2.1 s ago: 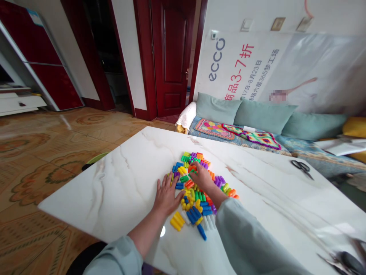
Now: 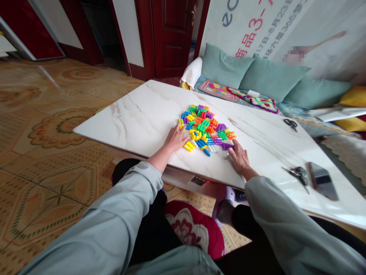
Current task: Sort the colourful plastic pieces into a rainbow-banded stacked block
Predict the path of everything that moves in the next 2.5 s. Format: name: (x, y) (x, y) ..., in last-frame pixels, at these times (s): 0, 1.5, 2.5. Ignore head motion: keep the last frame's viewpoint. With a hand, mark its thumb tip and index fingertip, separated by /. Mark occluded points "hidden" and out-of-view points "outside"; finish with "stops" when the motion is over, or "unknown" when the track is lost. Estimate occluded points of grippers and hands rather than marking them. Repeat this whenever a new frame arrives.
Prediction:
left hand: (189, 137)/(185, 126) (200, 148)/(203, 141) (199, 146)/(203, 136)
right hand: (229, 148)/(232, 139) (212, 147)/(209, 139) (199, 150)/(198, 143)

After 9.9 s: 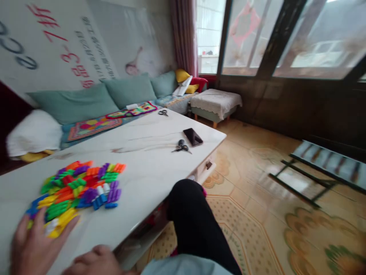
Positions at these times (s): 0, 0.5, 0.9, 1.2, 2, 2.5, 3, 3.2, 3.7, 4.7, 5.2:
pile of colourful plastic pieces: hidden (70, 192) (62, 195) (58, 199) (63, 199) (56, 204) (65, 203) (57, 206) (66, 204) (64, 207) (51, 211)
yellow ridged plastic piece: hidden outside outside outside outside outside outside outside outside (30, 254) (14, 267)
right hand: outside (94, 209)/(91, 188) (61, 191)/(56, 176) (53, 190)/(55, 172) (48, 185)/(66, 183) (43, 189)/(45, 180) (48, 192)/(55, 195) (46, 200)/(50, 199) (111, 186)/(123, 173) (91, 180)/(97, 171) (91, 185)/(94, 182)

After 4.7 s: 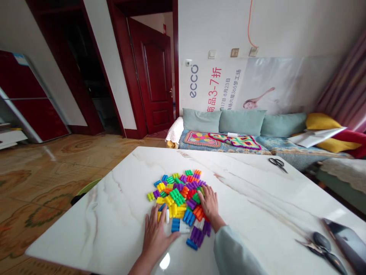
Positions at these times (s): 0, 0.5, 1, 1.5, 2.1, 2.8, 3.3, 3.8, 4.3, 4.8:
orange ridged plastic piece: hidden hidden hidden hidden (199, 185) outside (161, 244) (200, 238) (192, 248) (214, 227)
purple ridged plastic piece: hidden hidden hidden hidden (205, 188) outside (191, 244) (193, 252) (173, 249) hidden
purple and orange plastic piece: hidden hidden hidden hidden (214, 202) outside (201, 270) (203, 257) (204, 246) (206, 236)
left hand: (174, 229)/(165, 206) (188, 229)/(185, 206) (189, 232)/(185, 205) (190, 232)/(186, 205) (188, 227)/(186, 206) (184, 274)/(185, 260) (172, 243)/(168, 235) (201, 265)/(195, 241) (182, 244)/(178, 232) (188, 241)/(186, 215)
right hand: (199, 193)/(202, 186) (201, 199)/(199, 194) (192, 174)/(197, 166) (191, 179)/(190, 171) (205, 189)/(202, 187) (196, 267)/outside (191, 232)/(190, 243) (207, 224)/(198, 224) (188, 234)/(190, 239) (214, 230)/(216, 228)

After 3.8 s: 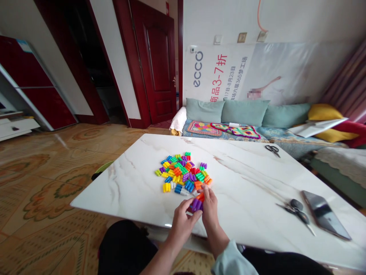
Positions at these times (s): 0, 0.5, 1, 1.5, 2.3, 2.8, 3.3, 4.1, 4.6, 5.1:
orange ridged plastic piece: (201, 197) (194, 205) (212, 192) (206, 177) (202, 161) (208, 159) stops
orange ridged plastic piece: hidden hidden hidden (189, 167) (189, 167) (189, 167) (188, 166) (212, 165) (217, 161) (214, 159)
purple ridged plastic piece: (196, 205) (180, 205) hidden hidden hidden hidden hidden hidden hidden hidden
purple and orange plastic piece: (202, 208) (204, 203) (205, 198) stops
left hand: (201, 210)/(197, 198) (187, 201)/(184, 196) (191, 202)/(190, 184) (189, 199)/(188, 183) stops
right hand: (206, 187)/(199, 189) (192, 196)/(193, 200) (212, 193)/(213, 193) (208, 176)/(207, 176) (204, 162)/(203, 161) (211, 160)/(210, 157) (189, 168)/(188, 163) (213, 165)/(212, 165) (220, 161)/(217, 160) (217, 160)/(214, 159)

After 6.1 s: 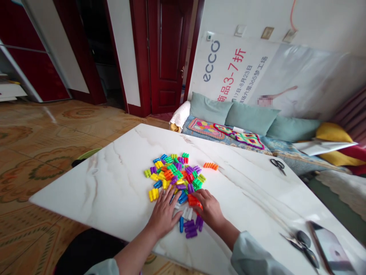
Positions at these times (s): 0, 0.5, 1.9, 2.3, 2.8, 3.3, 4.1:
orange ridged plastic piece: (193, 200) (201, 187) (206, 166) stops
small orange plastic piece: (200, 197) (200, 197) (200, 197) (202, 196) (217, 187) (215, 170) (212, 169)
right hand: (194, 204)/(191, 195) (202, 190)/(199, 184) (205, 171)/(206, 171) (200, 199)/(204, 197) (221, 188)/(216, 186) (218, 172)/(219, 171) (209, 176)/(209, 173)

